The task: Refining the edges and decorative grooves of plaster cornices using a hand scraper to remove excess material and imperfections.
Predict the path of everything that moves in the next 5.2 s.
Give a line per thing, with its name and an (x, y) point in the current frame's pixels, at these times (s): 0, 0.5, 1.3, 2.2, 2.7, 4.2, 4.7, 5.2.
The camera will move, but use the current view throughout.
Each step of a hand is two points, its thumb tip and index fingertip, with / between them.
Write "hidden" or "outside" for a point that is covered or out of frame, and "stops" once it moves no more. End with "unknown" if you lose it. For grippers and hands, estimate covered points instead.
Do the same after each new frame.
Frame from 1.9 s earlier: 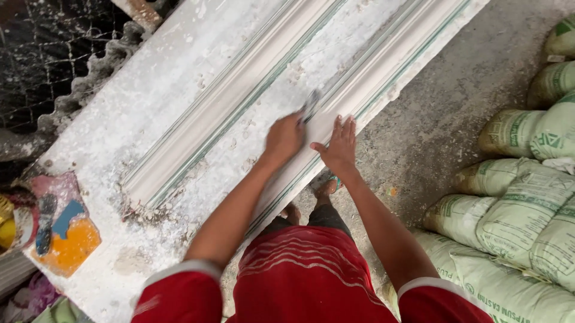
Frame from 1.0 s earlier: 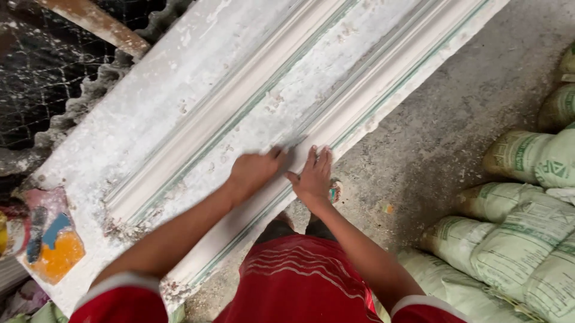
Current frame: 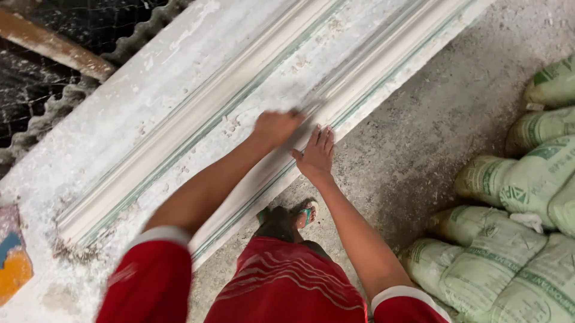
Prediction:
metal hand scraper: (305, 111) (248, 153) (353, 54) (420, 3) (357, 47) outside outside outside
left hand: (289, 125)/(300, 120) (238, 172)/(241, 159) (336, 73)/(346, 60) (399, 20)/(409, 19) (355, 63)/(354, 51) outside (410, 1)/outside outside
right hand: (291, 150)/(318, 127) (289, 150)/(319, 128) (360, 97)/(374, 87) (398, 69)/(408, 47) outside outside outside outside

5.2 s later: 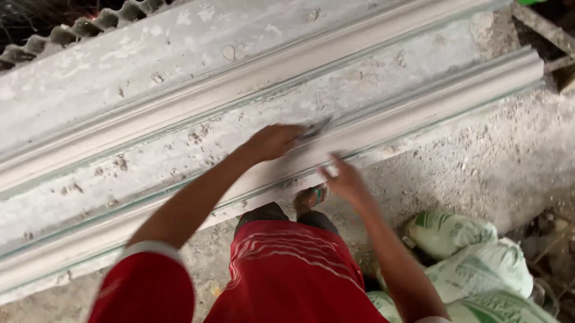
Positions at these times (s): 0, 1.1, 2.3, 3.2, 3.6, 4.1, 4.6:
metal hand scraper: (310, 131) (299, 134) (319, 138) (359, 109) (475, 61) (465, 69) (553, 39)
left hand: (298, 138)/(308, 131) (292, 148)/(292, 145) (293, 151)/(317, 143) (346, 127)/(352, 111) (467, 74)/(470, 67) (463, 78)/(454, 73) (539, 51)/(541, 48)
right hand: (317, 167)/(330, 155) (350, 144)/(395, 125) (470, 99)/(511, 73) (470, 97)/(517, 75) (467, 101)/(514, 78) (474, 96)/(518, 77) (474, 98)/(515, 81)

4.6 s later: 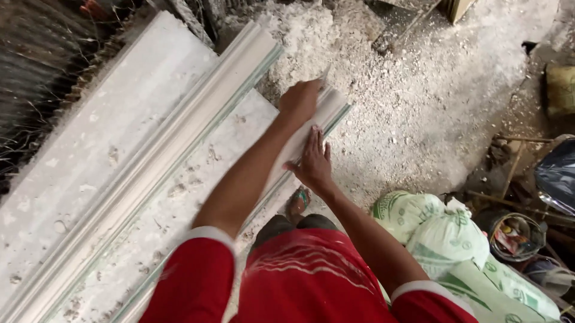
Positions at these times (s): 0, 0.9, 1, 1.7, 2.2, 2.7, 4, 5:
metal hand scraper: (322, 79) (265, 139) (259, 146) (262, 112) (248, 122) (250, 214) (294, 159) (278, 191)
left hand: (315, 96)/(320, 88) (257, 156)/(261, 144) (254, 164)/(253, 151) (253, 123)/(252, 126) (246, 135)/(248, 128) (249, 238)/(244, 225) (283, 182)/(286, 168) (259, 218)/(276, 195)
right hand: (280, 167)/(312, 130) (278, 168)/(311, 129) (278, 168)/(310, 130) (279, 169)/(312, 130) (282, 164)/(310, 127) (291, 159)/(321, 132) (344, 125)/(326, 129) (353, 129)/(330, 130)

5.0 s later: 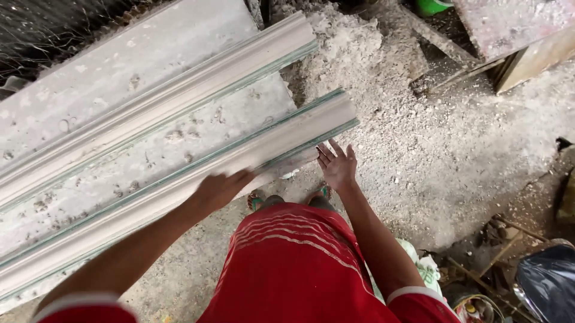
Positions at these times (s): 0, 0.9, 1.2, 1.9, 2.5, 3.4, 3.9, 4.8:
metal hand scraper: (259, 170) (303, 132) (252, 168) (404, 108) (261, 182) (189, 209) (123, 245) outside
left hand: (231, 187)/(255, 172) (295, 147)/(300, 131) (238, 182)/(249, 167) (393, 141)/(399, 110) (262, 203)/(248, 186) (185, 217)/(184, 215) (123, 251)/(120, 249) outside
right hand: (350, 144)/(331, 138) (362, 156)/(366, 151) (347, 142)/(336, 141) (370, 149)/(357, 152) (278, 190)/(264, 178) (194, 217)/(193, 207) (126, 250)/(128, 239) outside

